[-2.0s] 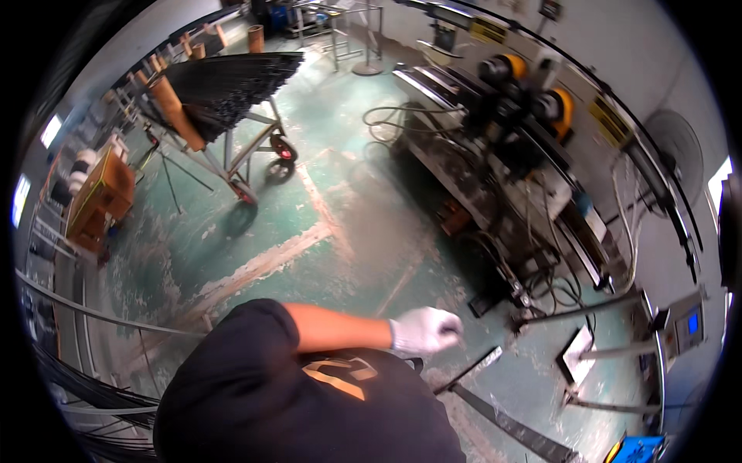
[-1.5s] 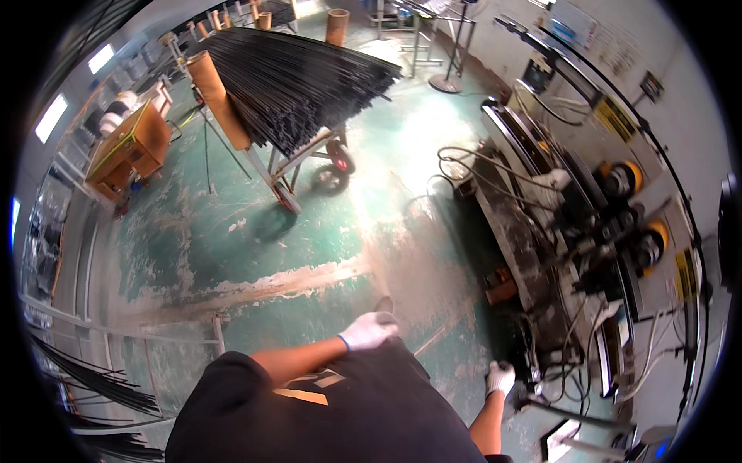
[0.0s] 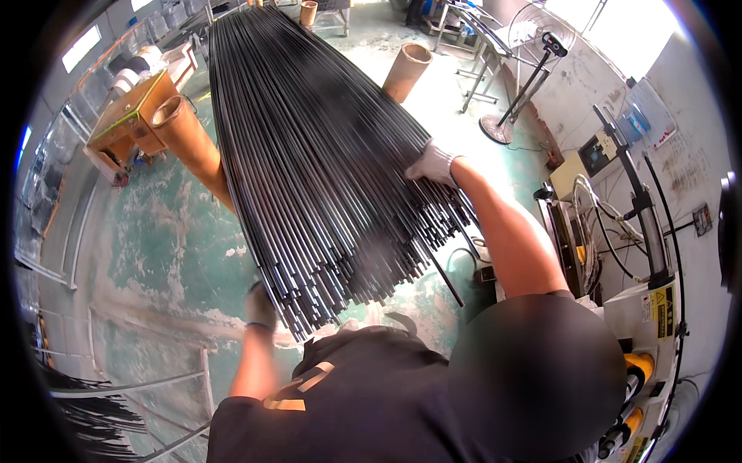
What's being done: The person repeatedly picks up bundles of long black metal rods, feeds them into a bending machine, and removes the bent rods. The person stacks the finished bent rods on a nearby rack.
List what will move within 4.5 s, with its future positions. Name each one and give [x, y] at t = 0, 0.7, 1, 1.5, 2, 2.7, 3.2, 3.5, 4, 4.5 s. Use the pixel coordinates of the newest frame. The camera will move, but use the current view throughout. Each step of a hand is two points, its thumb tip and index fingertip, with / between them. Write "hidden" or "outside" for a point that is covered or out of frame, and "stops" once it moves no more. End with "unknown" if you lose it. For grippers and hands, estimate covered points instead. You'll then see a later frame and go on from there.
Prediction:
bundle of long black metal rods: hidden [434, 147] [463, 194] [545, 364] [600, 383] [594, 389] [588, 405] [590, 406] stops
left hand: [265, 281]/[271, 275] [332, 154]/[346, 164] [411, 109]/[435, 130] [515, 172]/[521, 177] [619, 257]/[621, 259] [603, 263]/[602, 270] [599, 250]/[599, 258] [602, 267]/[601, 273] [594, 258]/[595, 261] [595, 255]/[596, 260]
right hand: [410, 178]/[424, 165] [515, 290]/[530, 286] [569, 416]/[582, 414] outside [579, 452]/[579, 449] [594, 425]/[594, 422] [588, 417]/[584, 419] [586, 423]/[587, 418] [590, 430]/[585, 424] [576, 423]/[580, 422]

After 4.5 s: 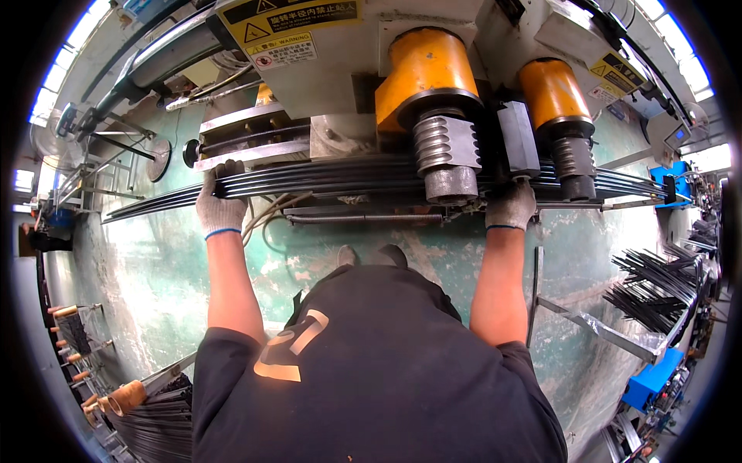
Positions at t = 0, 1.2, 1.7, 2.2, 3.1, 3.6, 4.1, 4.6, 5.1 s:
bundle of long black metal rods: [487, 179] [400, 181] [383, 175] [311, 183] [478, 185] [478, 185] [478, 185] [472, 161] [476, 165]
left hand: [211, 173]/[218, 166] [177, 201]/[199, 179] [110, 228]/[120, 220] [112, 220]/[119, 209] [114, 237]/[127, 224] [267, 223]/[277, 220] [281, 212]/[280, 197] [192, 197]/[206, 182] [169, 171]/[183, 152]
right hand: [499, 186]/[502, 177] [517, 215]/[514, 202] [451, 288]/[452, 280] [425, 266]/[419, 272] [416, 256]/[413, 262] [456, 241]/[457, 241] [459, 253]/[457, 257] [525, 175]/[507, 167] [521, 152]/[515, 147]

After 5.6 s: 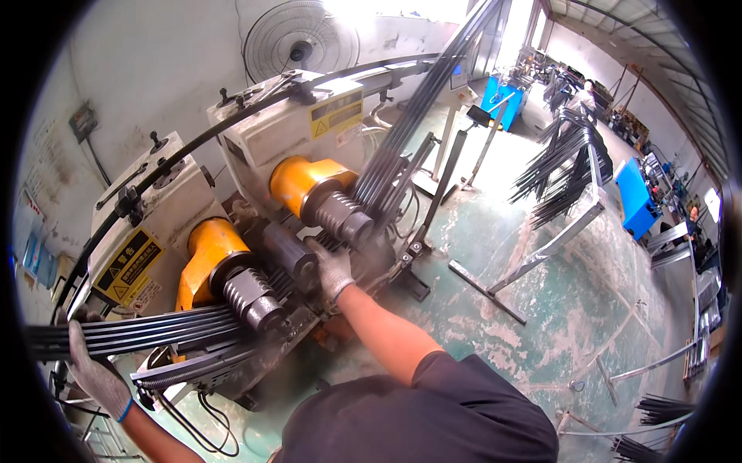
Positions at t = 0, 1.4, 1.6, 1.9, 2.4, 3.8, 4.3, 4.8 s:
bundle of long black metal rods: [299, 272] [276, 246] [273, 247] [288, 266] [306, 276] [306, 269] [379, 337] outside
right hand: [312, 240]/[318, 236] [310, 244]/[315, 239] [307, 244]/[310, 236] [307, 243]/[310, 236] [314, 245]/[317, 239] [307, 246]/[301, 244] [352, 311]/[342, 302] outside

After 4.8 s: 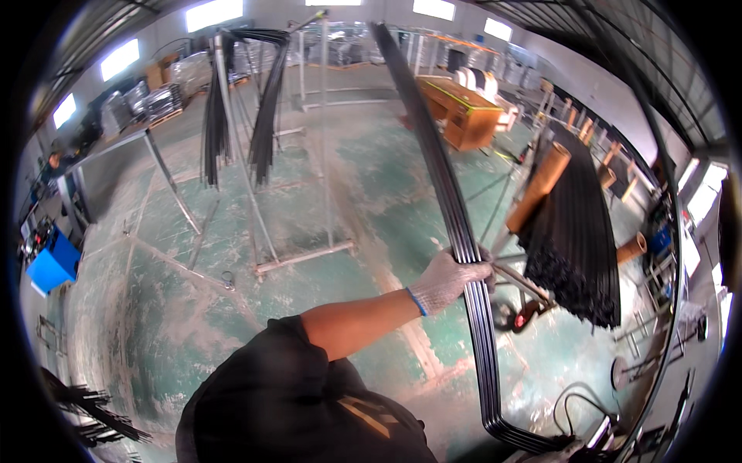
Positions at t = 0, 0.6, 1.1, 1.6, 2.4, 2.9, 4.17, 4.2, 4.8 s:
bundle of long black metal rods: [545, 443] [470, 178] [382, 27] [251, 65] hidden hidden hidden hidden hidden
grey metal frame rack: [284, 145] [284, 145] [284, 145] [284, 145] [289, 96] [273, 163] [486, 167] [486, 167] hidden
left hand: [488, 266]/[488, 257] [338, 121]/[338, 120] [272, 83]/[281, 84] [211, 87]/[208, 89] [215, 112]/[214, 115] [194, 141]/[194, 140] [556, 249]/[559, 246] [558, 248]/[561, 246] [601, 265]/[601, 277]
right hand: [582, 437]/[577, 439] [526, 161]/[536, 173] outside [250, 34]/[255, 28] [320, 70]/[326, 74] [331, 77]/[337, 84] [596, 271]/[602, 280] [596, 271]/[601, 282] [603, 356]/[607, 365]

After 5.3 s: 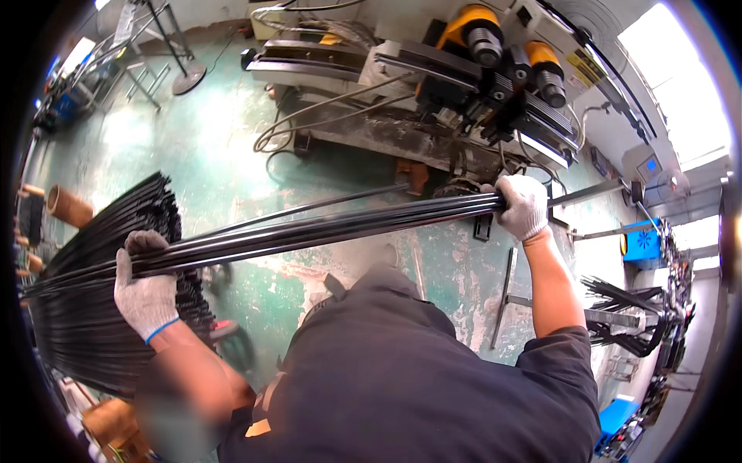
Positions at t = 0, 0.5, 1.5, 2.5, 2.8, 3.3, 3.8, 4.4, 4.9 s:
bundle of long black metal rods: [255, 242] [399, 131] [460, 99] [466, 98] [465, 110] [473, 106] [488, 104] [448, 76] [459, 79]
single long black metal rod: [232, 227] [232, 227] [232, 227] [232, 227] [232, 227] [232, 227] [232, 227] [232, 227] [205, 241]
left hand: [117, 251]/[125, 239] [265, 53]/[277, 51] [301, 31]/[312, 29] [329, 26]/[330, 28] [334, 32]/[345, 34] [307, 41]/[313, 41] [306, 29]/[314, 31] [364, 34]/[367, 45] [380, 172]/[375, 172]
right hand: [495, 193]/[505, 192] [548, 160]/[540, 155] [543, 107]/[533, 119] [517, 93]/[506, 99] [498, 106]/[490, 105] [517, 98]/[507, 97] [498, 130]/[501, 126] [478, 130]/[472, 135] [418, 121]/[413, 127]

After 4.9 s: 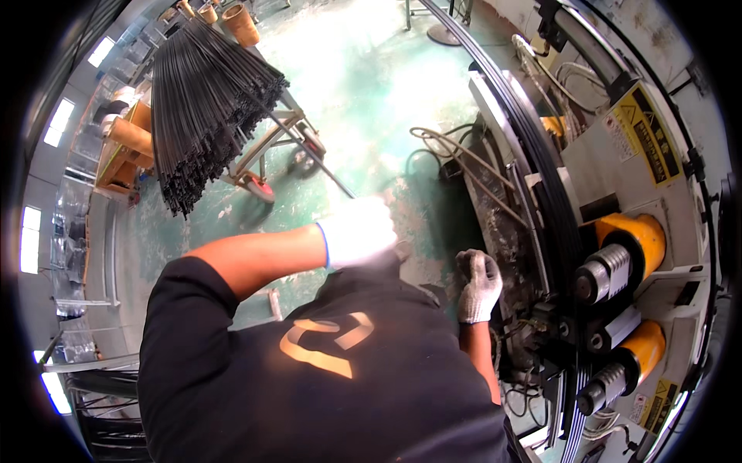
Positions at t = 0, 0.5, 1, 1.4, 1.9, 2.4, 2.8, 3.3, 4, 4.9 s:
bundle of long black metal rods: [566, 272] [566, 272] [553, 234] [549, 250] [558, 314] [558, 314] [558, 314] [558, 314] [585, 314] [577, 316]
left hand: [378, 242]/[376, 238] [383, 49]/[380, 51] outside/[420, 8] outside/[426, 5] [405, 8]/[414, 21] [427, 188]/[433, 183] [453, 169]/[458, 171] [458, 151]/[465, 158] [530, 34]/[542, 46] unknown
right hand: [478, 254]/[471, 254] [457, 220]/[450, 223] [442, 299]/[438, 303] [424, 291]/[416, 298] [433, 296]/[427, 304] [472, 332]/[465, 336] [424, 342]/[417, 345] [408, 342]/[401, 345] [566, 360]/[565, 354] [601, 332]/[599, 334]

